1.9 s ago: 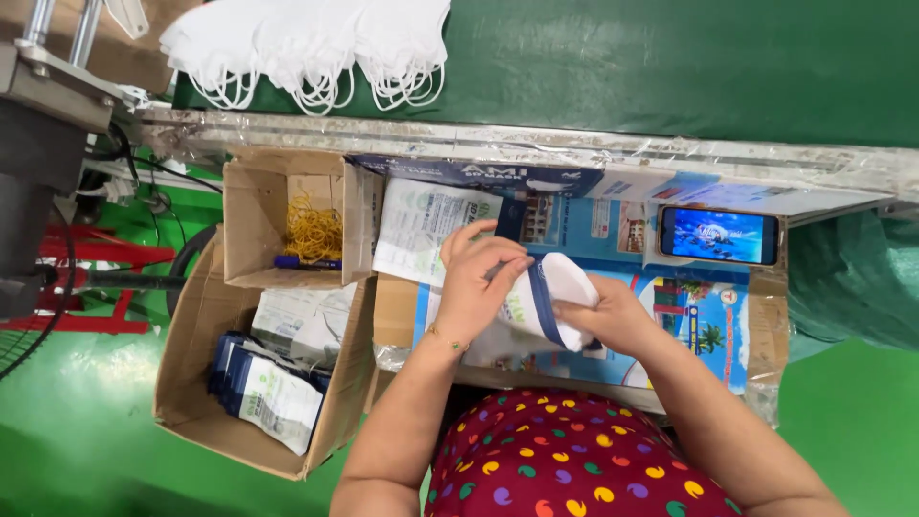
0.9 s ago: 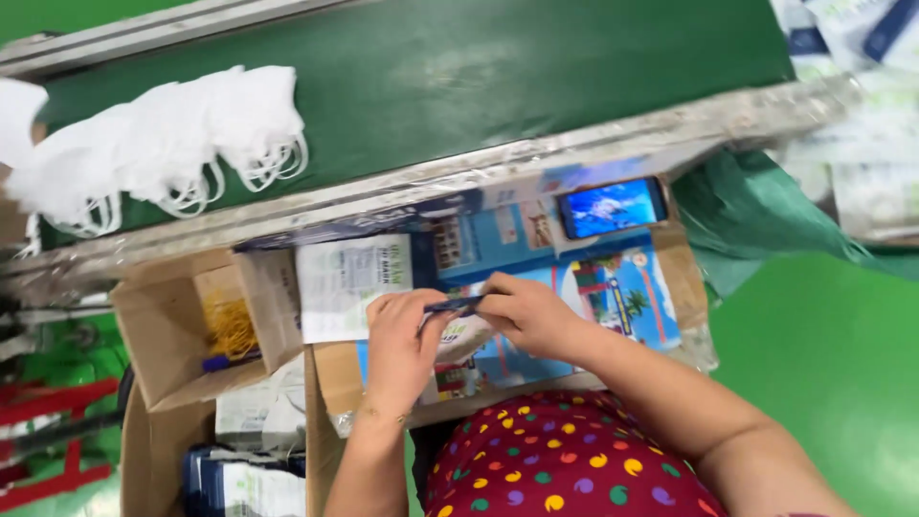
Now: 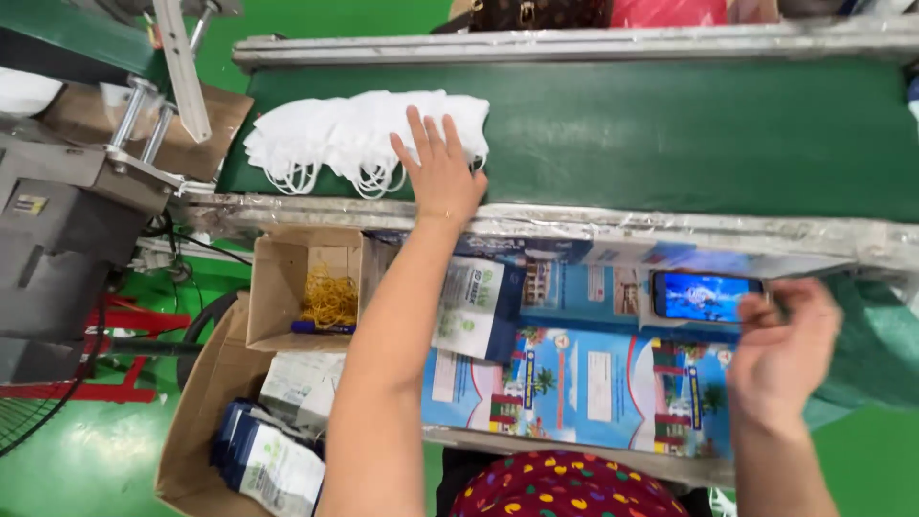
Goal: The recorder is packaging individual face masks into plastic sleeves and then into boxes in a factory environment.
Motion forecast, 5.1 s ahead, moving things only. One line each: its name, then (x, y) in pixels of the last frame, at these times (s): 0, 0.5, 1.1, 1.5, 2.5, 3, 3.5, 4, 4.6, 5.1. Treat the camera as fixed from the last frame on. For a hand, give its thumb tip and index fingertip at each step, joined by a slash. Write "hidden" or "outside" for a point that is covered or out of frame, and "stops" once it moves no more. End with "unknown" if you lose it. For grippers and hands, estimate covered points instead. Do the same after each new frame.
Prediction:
stack of white face masks: (448, 129) (596, 279) (607, 340) (592, 347) (556, 365) (551, 325) (541, 349) hidden hidden hidden
white and navy mask pouch: (471, 306) (471, 306) (471, 306) (471, 306) (470, 301) (485, 306) (518, 339) (530, 383) hidden hidden
stack of white face masks: (366, 136) (366, 136) (366, 136) (366, 136) (366, 136) (366, 136) (366, 136) (366, 136) (405, 141) (565, 304)
left hand: (475, 170)/(444, 120) (555, 289)/(567, 266) (574, 346)/(582, 313) (528, 324)/(522, 306) (519, 315)/(508, 313) (525, 328)/(517, 326) (523, 320)/(523, 319) (541, 354)/(538, 344) (406, 167)/(395, 130) (538, 323)/(534, 275)
right hand: (822, 307)/(805, 291) (635, 311)/(616, 266) (587, 360)/(592, 331) (623, 340)/(615, 329) (558, 359)/(558, 332) (546, 342)/(541, 330) (557, 377)/(559, 366) (554, 356)/(549, 345) (777, 316)/(767, 305) (586, 320)/(588, 290)

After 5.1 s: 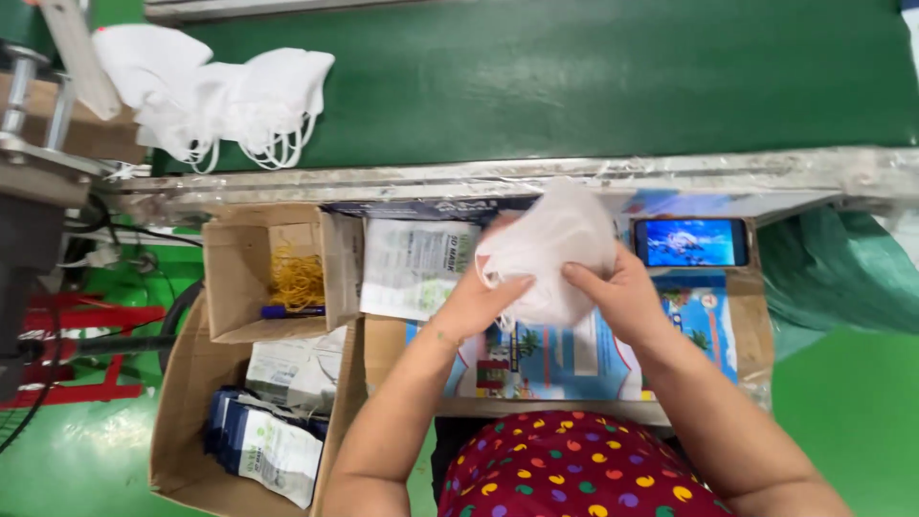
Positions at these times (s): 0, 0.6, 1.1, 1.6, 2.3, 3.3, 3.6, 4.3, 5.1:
stack of white face masks: (553, 256) (550, 299) (588, 302) (683, 303) (561, 284) (513, 324) hidden hidden hidden
white and navy mask pouch: (421, 269) (421, 269) (421, 269) (420, 267) (489, 257) (484, 337) (499, 335) (515, 356) hidden
stack of white face masks: (280, 95) (280, 95) (280, 95) (280, 95) (280, 95) (280, 95) (280, 95) (280, 95) (471, 79)
left hand: (526, 279)/(518, 228) (540, 320)/(549, 255) (494, 286)/(496, 258) (483, 270)/(478, 265) (516, 295)/(509, 294) (514, 287)/(507, 287) (505, 279)/(495, 277) (534, 307)/(525, 301) (447, 133)/(448, 103)
right hand: (576, 270)/(576, 238) (543, 329)/(552, 274) (603, 313)/(587, 290) (625, 260)/(628, 257) (549, 281)/(557, 267) (550, 333)/(542, 323) (547, 321)/(545, 313) (568, 298)/(564, 290) (671, 248)/(671, 228)

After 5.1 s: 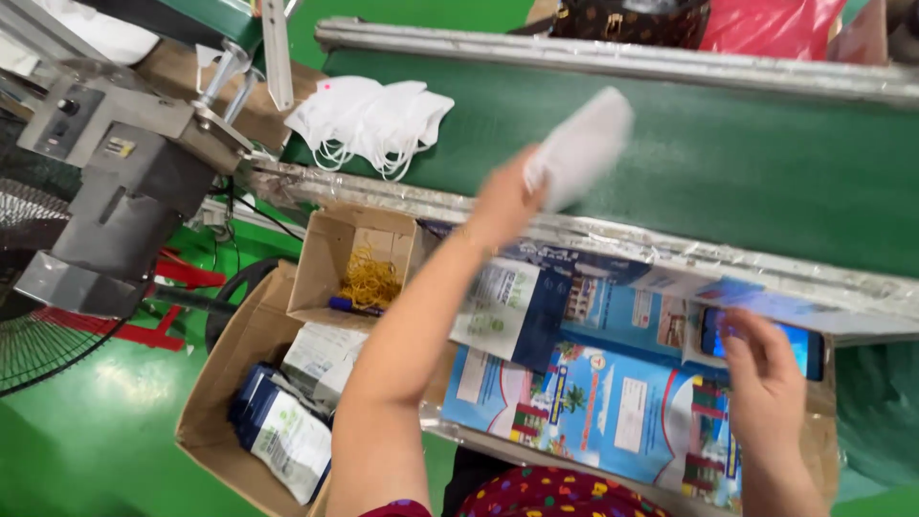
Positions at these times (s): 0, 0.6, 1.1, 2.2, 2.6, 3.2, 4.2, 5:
stack of white face masks: (579, 146) (601, 349) (617, 371) (585, 357) (613, 359) hidden hidden hidden
white and navy mask pouch: (505, 309) (505, 309) (505, 309) (546, 309) (550, 323) (565, 391) hidden hidden
stack of white face masks: (402, 122) (402, 122) (402, 122) (402, 122) (402, 122) (402, 122) (402, 122) (614, 328)
left hand: (543, 188)/(550, 162) (587, 383)/(598, 313) (581, 366)/(604, 329) (572, 358)/(561, 348) (583, 363)/(576, 361) (577, 346)/(573, 342) (524, 221)/(504, 181) (585, 337)/(593, 304)
right hand: (741, 343)/(744, 324) (591, 383)/(619, 326) (623, 383)/(614, 357) (594, 353)/(603, 343) (596, 367)/(595, 345) (590, 399)/(581, 386) outside (645, 342)/(643, 304)

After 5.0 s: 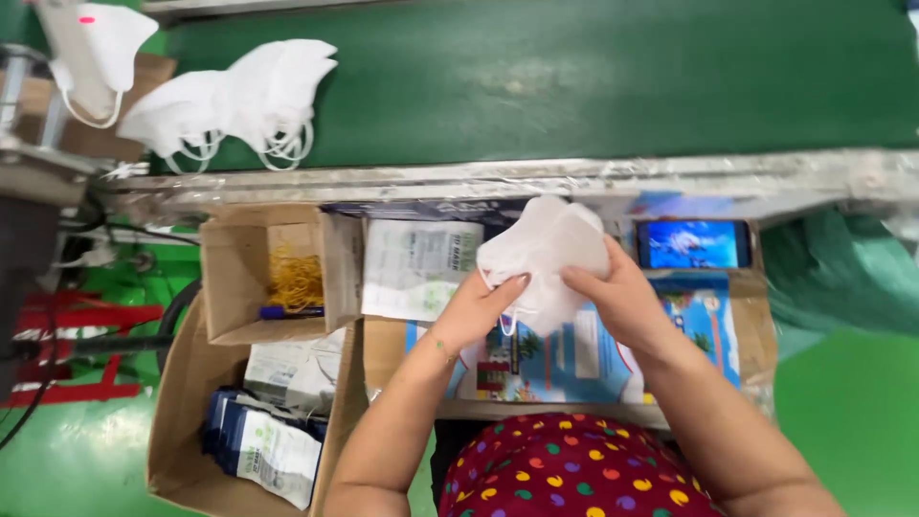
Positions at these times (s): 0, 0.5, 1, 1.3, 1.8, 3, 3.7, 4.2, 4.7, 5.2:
stack of white face masks: (546, 263) (552, 286) (581, 290) (636, 250) (559, 271) (536, 282) hidden hidden hidden hidden
white and navy mask pouch: (424, 267) (424, 267) (424, 267) (424, 267) (425, 252) (505, 310) (528, 317) hidden hidden hidden
stack of white face masks: (276, 89) (276, 89) (276, 89) (276, 89) (276, 89) (276, 89) (276, 89) (359, 68) (464, 121) (538, 298)
left hand: (522, 277)/(525, 241) (543, 301)/(541, 239) (513, 276)/(514, 244) (486, 276)/(482, 259) (490, 278)/(480, 262) (501, 270)/(497, 258) (529, 291)/(524, 287) (417, 143)/(376, 86) (440, 164)/(447, 139) (529, 317)/(521, 242)
right hand: (580, 269)/(573, 230) (546, 312)/(556, 268) (575, 305)/(569, 285) (597, 300)/(593, 289) (577, 290)/(567, 263) (534, 305)/(534, 290) (542, 296)/(537, 286) (829, 225)/(810, 196) (624, 241)/(612, 209) (546, 312)/(561, 262)

